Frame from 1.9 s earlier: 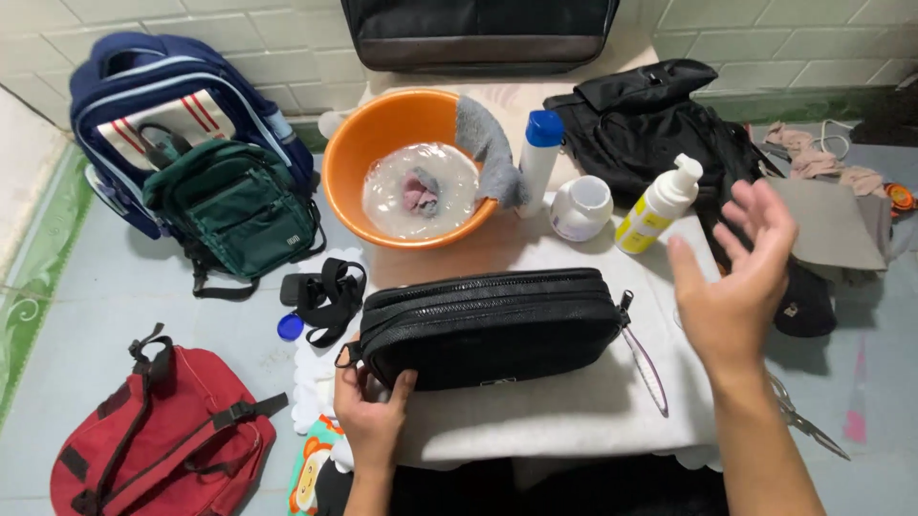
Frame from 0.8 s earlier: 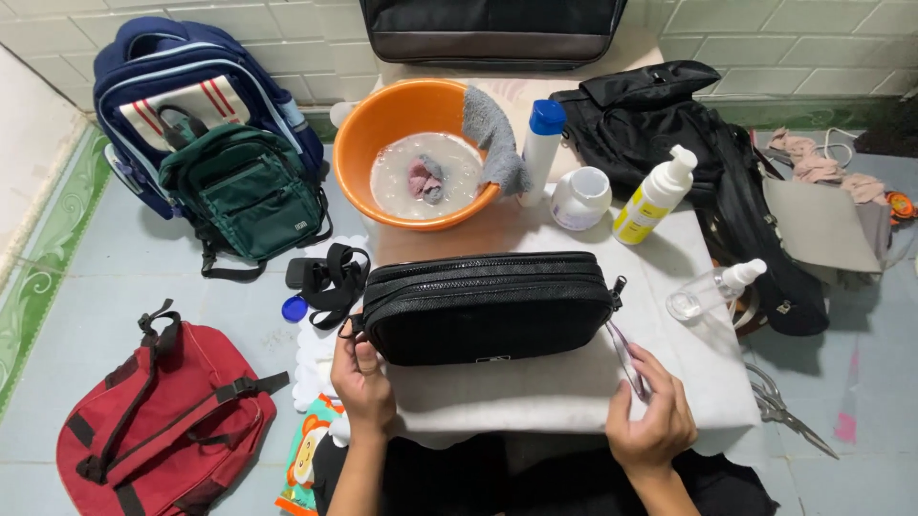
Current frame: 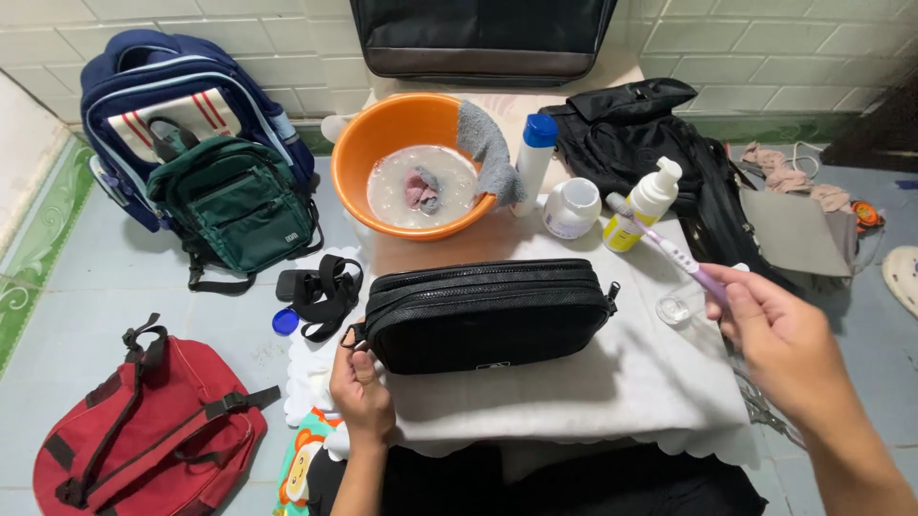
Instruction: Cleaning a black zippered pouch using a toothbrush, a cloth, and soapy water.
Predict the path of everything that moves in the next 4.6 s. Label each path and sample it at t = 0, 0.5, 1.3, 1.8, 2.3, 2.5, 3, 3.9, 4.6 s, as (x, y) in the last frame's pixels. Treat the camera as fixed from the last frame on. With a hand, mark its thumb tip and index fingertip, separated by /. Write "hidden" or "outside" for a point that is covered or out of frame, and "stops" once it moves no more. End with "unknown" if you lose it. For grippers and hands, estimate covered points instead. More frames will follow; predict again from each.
purple and white toothbrush: (670, 252) (641, 239) (601, 178) (578, 185) (577, 186) (577, 189) (591, 187) (657, 173) (584, 295)
left hand: (360, 352)/(367, 325) (365, 351)/(372, 324) (361, 350)/(373, 322) (358, 349)/(372, 321) (358, 348)/(370, 319) (359, 347)/(371, 319) (356, 347)/(372, 320) (360, 347)/(370, 319) (388, 346)/(371, 321)
right hand: (731, 294)/(700, 277) (711, 262)/(674, 259) (638, 169)/(623, 170) (609, 175)/(614, 177) (602, 165)/(604, 166) (597, 166)/(602, 163) (612, 163)/(613, 162) (728, 169)/(698, 170) (648, 311)/(623, 282)

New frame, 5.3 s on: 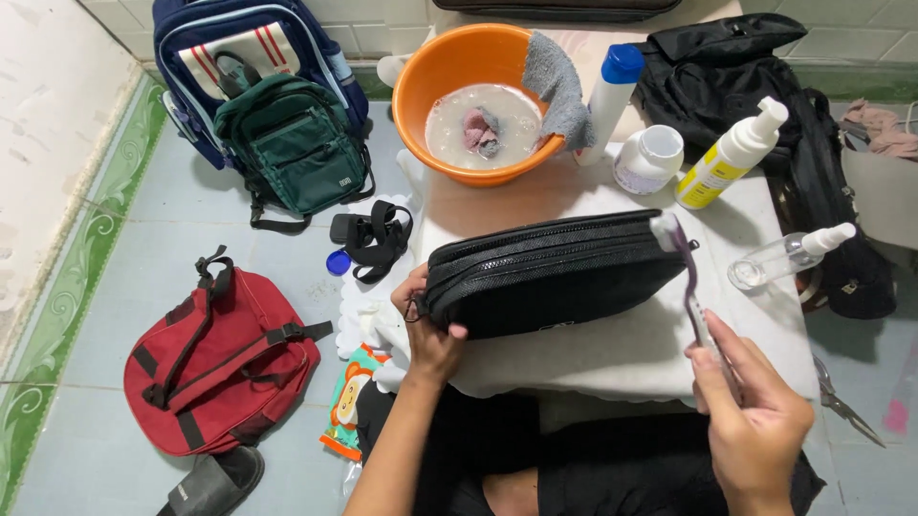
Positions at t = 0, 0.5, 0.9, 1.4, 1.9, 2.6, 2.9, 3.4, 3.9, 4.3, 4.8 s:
black zippered pouch: (552, 274) (562, 289) stops
purple and white toothbrush: (696, 308) (698, 323) (690, 319) (621, 336) (658, 327) (594, 339) (737, 314) (658, 320) (557, 337) (663, 309) (704, 302)
left hand: (463, 336)/(429, 281) (484, 360)/(432, 301) (481, 357)/(431, 305) (483, 356)/(431, 306) (482, 361)/(433, 308) (484, 354)/(433, 309) (482, 358)/(434, 310) (482, 347)/(430, 309) (483, 345)/(430, 310) stops
right hand: (698, 360)/(708, 318) (730, 353)/(741, 329) (731, 358)/(744, 340) (663, 380)/(665, 352) (711, 367)/(708, 344) (635, 387)/(627, 354) (781, 366)/(784, 339) (712, 377)/(695, 346) (603, 381)/(593, 353) (712, 353)/(703, 319) (750, 339)/(741, 305)

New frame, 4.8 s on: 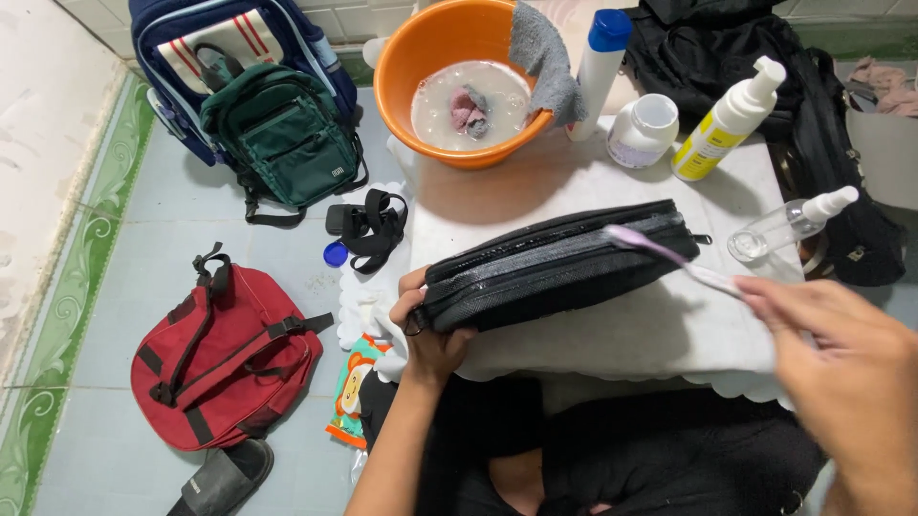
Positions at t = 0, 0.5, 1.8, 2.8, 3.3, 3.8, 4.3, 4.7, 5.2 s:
purple and white toothbrush: (706, 275) (524, 299) (746, 271) (697, 299) (696, 293) (712, 272) (592, 300) (791, 99) (707, 104)
right hand: (755, 312)/(745, 277) (588, 322)/(553, 299) (780, 307)/(778, 282) (738, 347)/(734, 315) (759, 348)/(739, 317) (754, 325)/(758, 298) (632, 361)/(622, 318) (838, 132)/(843, 111) (747, 123)/(736, 106)

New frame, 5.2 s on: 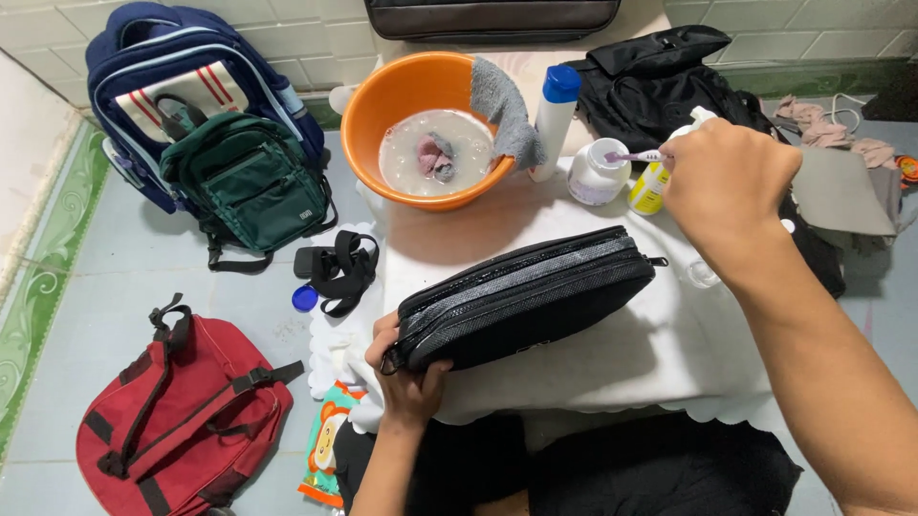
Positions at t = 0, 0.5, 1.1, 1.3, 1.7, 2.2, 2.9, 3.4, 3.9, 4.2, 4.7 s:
purple and white toothbrush: (650, 155) (637, 156) (650, 153) (662, 165) (724, 274) (569, 355) (673, 325) (551, 362) (509, 374) (602, 337) (614, 333)
right hand: (685, 171)/(675, 156) (672, 154)/(673, 149) (676, 163)/(654, 159) (703, 179)/(670, 169) (769, 320)/(787, 311) (604, 400)/(599, 363) (706, 376)/(701, 347) (584, 404)/(581, 371) (540, 423)/(537, 391) (633, 379)/(627, 352) (647, 382)/(642, 350)

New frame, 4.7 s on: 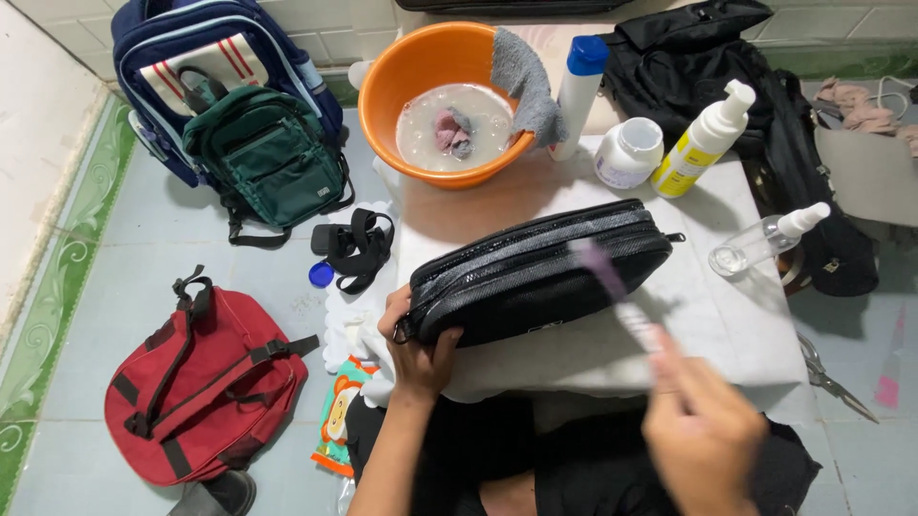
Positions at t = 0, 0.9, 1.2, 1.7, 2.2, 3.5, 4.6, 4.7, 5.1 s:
black zippered pouch: (538, 274) (537, 276) (539, 272) (539, 271) (534, 271) (520, 270) stops
purple and white toothbrush: (630, 312) (694, 322) (658, 311) (530, 346) (506, 343) (541, 257) (505, 254) (530, 226) (517, 230)
left hand: (460, 325)/(409, 300) (458, 323)/(412, 300) (458, 324)/(411, 306) (472, 317)/(410, 296) (475, 313)/(412, 299) stops
right hand: (662, 363)/(659, 330) (716, 377)/(724, 347) (683, 361)/(688, 329) (554, 393)/(554, 364) (537, 394)/(535, 365) (593, 234)/(567, 239) (565, 221)/(526, 239) (586, 204)/(560, 213) (578, 204)/(540, 215)

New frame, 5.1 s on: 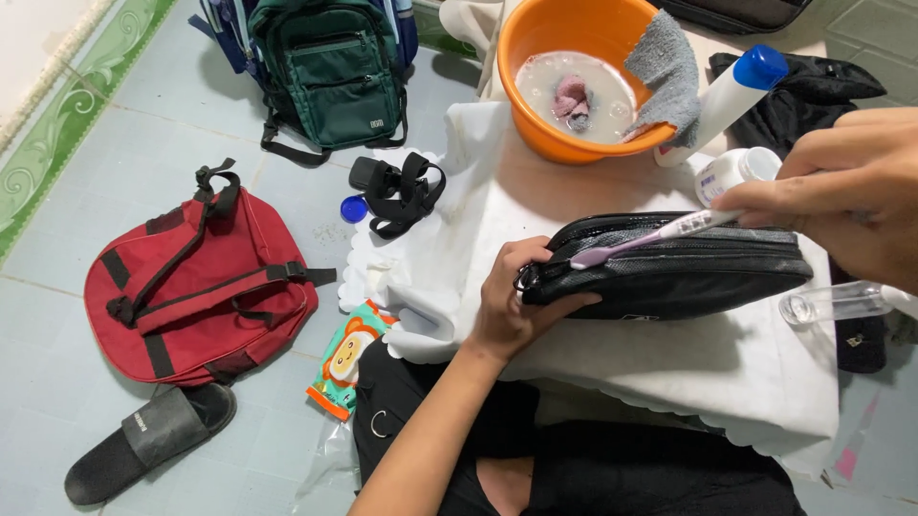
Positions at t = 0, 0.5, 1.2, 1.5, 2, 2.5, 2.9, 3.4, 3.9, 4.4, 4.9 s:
purple and white toothbrush: (683, 226) (627, 234) (615, 239) (638, 228) (623, 231) (715, 201) (664, 244) (679, 279) (761, 286) (812, 297) (616, 339)
left hand: (589, 296)/(547, 256) (587, 294)/(548, 250) (585, 296)/(519, 239) (585, 295)/(516, 237) (584, 292)/(519, 233) (586, 294)/(528, 233) (589, 300)/(558, 247) stops
right hand: (769, 219)/(729, 218) (734, 209)/(683, 224) (714, 217)/(655, 222) (740, 208)/(688, 210) (724, 207)/(673, 218) (788, 207)/(766, 192) (726, 265)/(708, 244) (732, 320)/(719, 287) (795, 320)/(801, 309) (838, 346)/(857, 322) (648, 389)/(651, 363)

